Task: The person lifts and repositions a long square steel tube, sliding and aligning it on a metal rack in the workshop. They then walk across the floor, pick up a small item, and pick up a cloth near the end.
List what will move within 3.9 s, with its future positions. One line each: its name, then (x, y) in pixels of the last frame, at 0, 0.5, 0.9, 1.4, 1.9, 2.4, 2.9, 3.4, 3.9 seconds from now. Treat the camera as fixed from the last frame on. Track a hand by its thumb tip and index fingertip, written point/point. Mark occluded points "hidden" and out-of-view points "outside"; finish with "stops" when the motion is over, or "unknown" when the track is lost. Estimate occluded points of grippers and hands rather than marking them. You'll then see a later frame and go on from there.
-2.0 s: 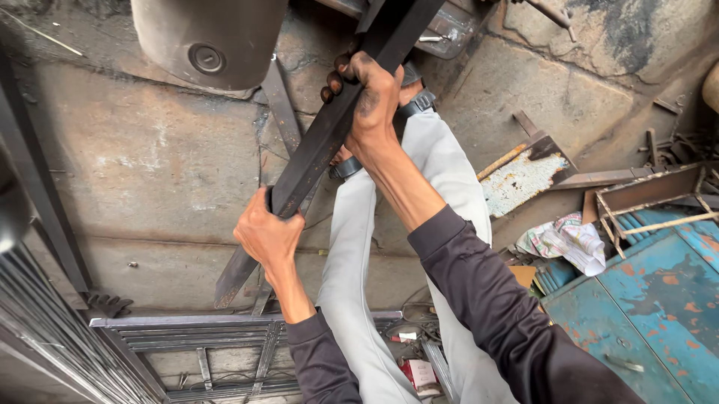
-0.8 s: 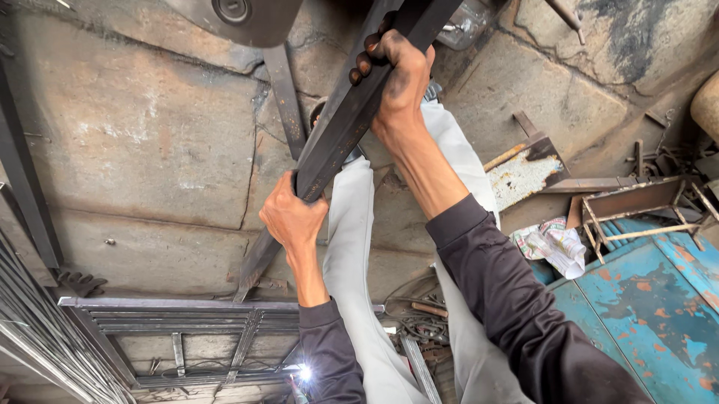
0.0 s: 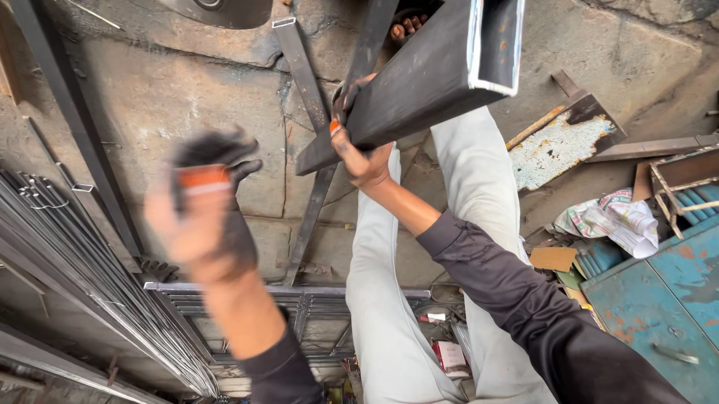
long dark rectangular steel tube: (382, 110) (376, 99) (374, 92) (378, 77) (399, 49) (379, 72) (363, 84) (359, 88) (360, 93)
left hand: (214, 187)/(208, 142) (104, 207)/(134, 109) (30, 165)/(71, 42) (88, 183)/(99, 65) (228, 168)/(177, 79) (371, 128)/(339, 103) (348, 138)/(330, 118) (345, 142)/(326, 123) (349, 148)/(330, 139)
right hand: (337, 133)/(356, 95) (333, 127)/(345, 99) (331, 121)/(351, 78) (334, 106)/(354, 66) (383, 64)/(388, 23) (391, 35)/(402, 10) (375, 36)/(382, 13) (383, 22)/(386, 6) (381, 17)/(383, 2)

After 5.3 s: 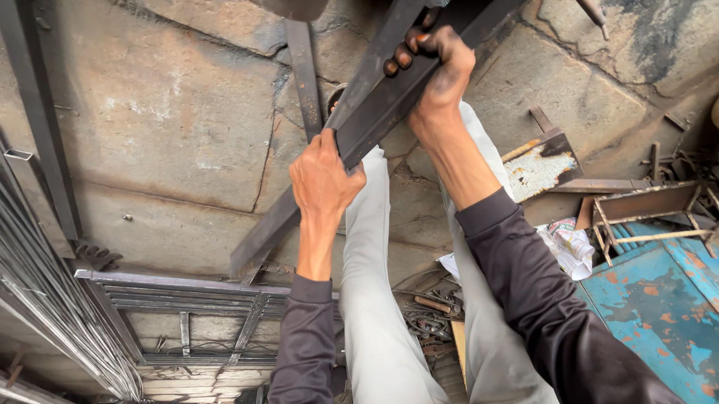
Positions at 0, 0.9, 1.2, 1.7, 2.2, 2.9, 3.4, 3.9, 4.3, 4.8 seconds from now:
long dark rectangular steel tube: (371, 121) (382, 133) (393, 131) (383, 125) (380, 107) (369, 105) (364, 110) stops
left hand: (353, 161)/(333, 140) (211, 192)/(196, 112) (207, 205)/(195, 90) (189, 224)/(178, 107) (200, 209)/(180, 113) (347, 161)/(334, 151) (338, 164)/(326, 151) (340, 171)/(327, 158) stops
right hand: (431, 34)/(424, 30) (344, 147)/(368, 115) (352, 142)/(370, 117) (347, 137)/(375, 110) (355, 115)/(377, 93) (389, 48)/(391, 47) (395, 35)/(393, 39) (394, 34)/(393, 39) (398, 31)/(397, 35) (400, 31)/(401, 36)

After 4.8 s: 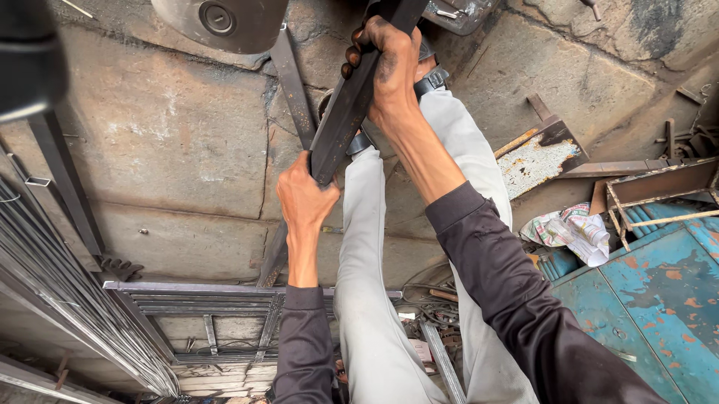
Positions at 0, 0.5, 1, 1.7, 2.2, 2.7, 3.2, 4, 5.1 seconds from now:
long dark rectangular steel tube: (343, 114) (346, 120) (360, 110) (365, 88) (362, 62) (344, 74) (334, 93) (337, 103) (357, 124)
left hand: (330, 173)/(315, 165) (322, 173)/(308, 156) (233, 201)/(208, 132) (133, 233)/(119, 53) (145, 180)/(164, 55) (333, 136)/(288, 108) (315, 147)/(307, 126) (318, 152)/(307, 128) (338, 179)/(321, 150)
right hand: (369, 31)/(371, 35) (384, 51)/(384, 36) (323, 138)/(332, 113) (327, 109)/(355, 67) (329, 72)/(353, 50) (345, 40)/(357, 33) (348, 33)/(349, 37) (370, 21)/(369, 25) (381, 63)/(384, 48)

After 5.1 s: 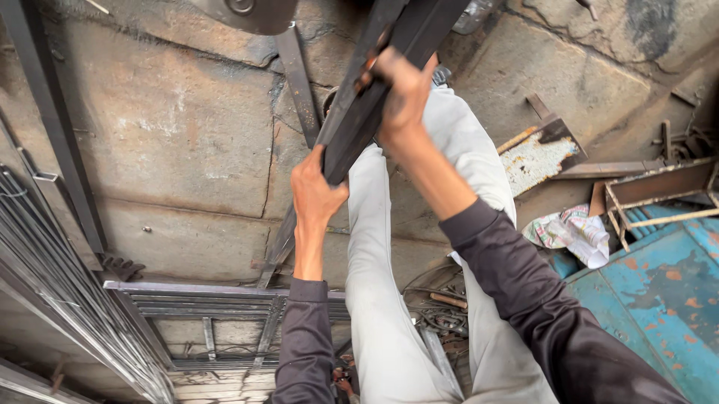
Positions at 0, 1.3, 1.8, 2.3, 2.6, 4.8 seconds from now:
long dark rectangular steel tube: (362, 118) (239, 261) (116, 340) (148, 361) (215, 395) (368, 145)
left hand: (341, 174)/(325, 145) (251, 287)/(215, 279) (140, 274)/(130, 238) (351, 247)/(337, 232) (288, 338)/(209, 354) unknown
right hand: (387, 56)/(390, 41) (344, 248)/(369, 162) outside outside/(112, 350) outside/(176, 350) (367, 112)/(391, 100)

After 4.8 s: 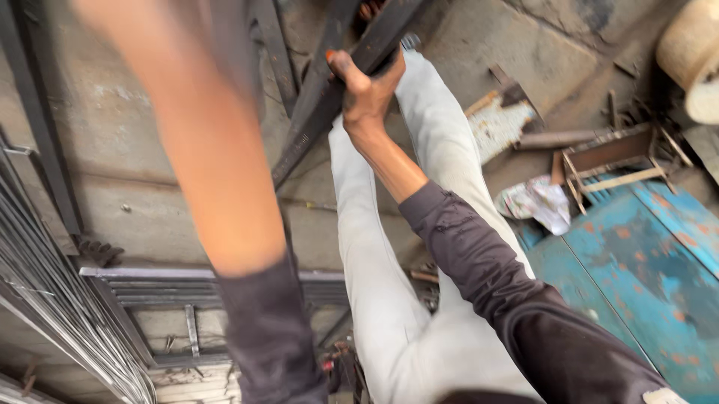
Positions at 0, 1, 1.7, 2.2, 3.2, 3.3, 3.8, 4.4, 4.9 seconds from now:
long dark rectangular steel tube: (343, 88) (312, 57) (297, 54) (300, 54) (318, 61) (314, 70) (334, 50) (341, 35) (346, 21)
right hand: (340, 55)/(361, 47) outside outside outside (296, 38)/(310, 18) (287, 54)/(300, 43) (293, 79)/(309, 32) (300, 53)/(322, 11) (336, 1)/outside

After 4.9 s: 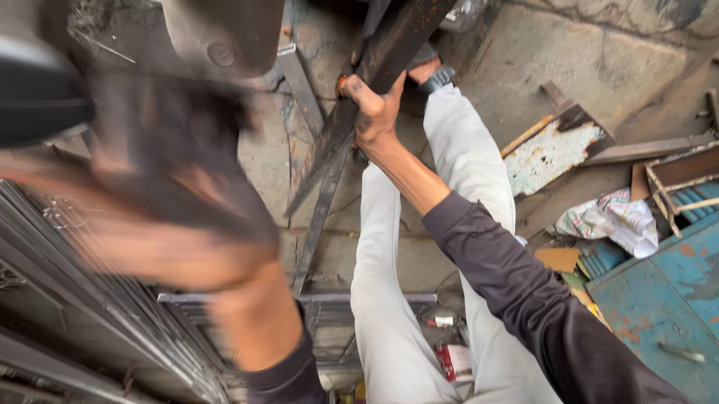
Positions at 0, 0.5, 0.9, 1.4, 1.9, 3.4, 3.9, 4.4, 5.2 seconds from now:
long dark rectangular steel tube: (365, 90) (350, 111) (341, 118) (334, 121) (337, 123) (400, 171) (374, 246) (347, 305) (341, 345)
left hand: (225, 160)/(151, 113) (345, 150)/(325, 135) (329, 163)/(313, 148) (323, 162)/(306, 148) (328, 166)/(308, 154) (408, 204)/(379, 187) (388, 296)/(371, 286) (377, 333)/(363, 319) (383, 389)/(380, 378)
right hand: (352, 75)/(368, 47) (355, 60)/(364, 51) (351, 58)/(353, 56) (354, 53)/(357, 53) (359, 48)/(361, 51) (399, 70)/(401, 66) (305, 298)/(333, 258) (283, 375)/(301, 319) (297, 403)/(309, 339)

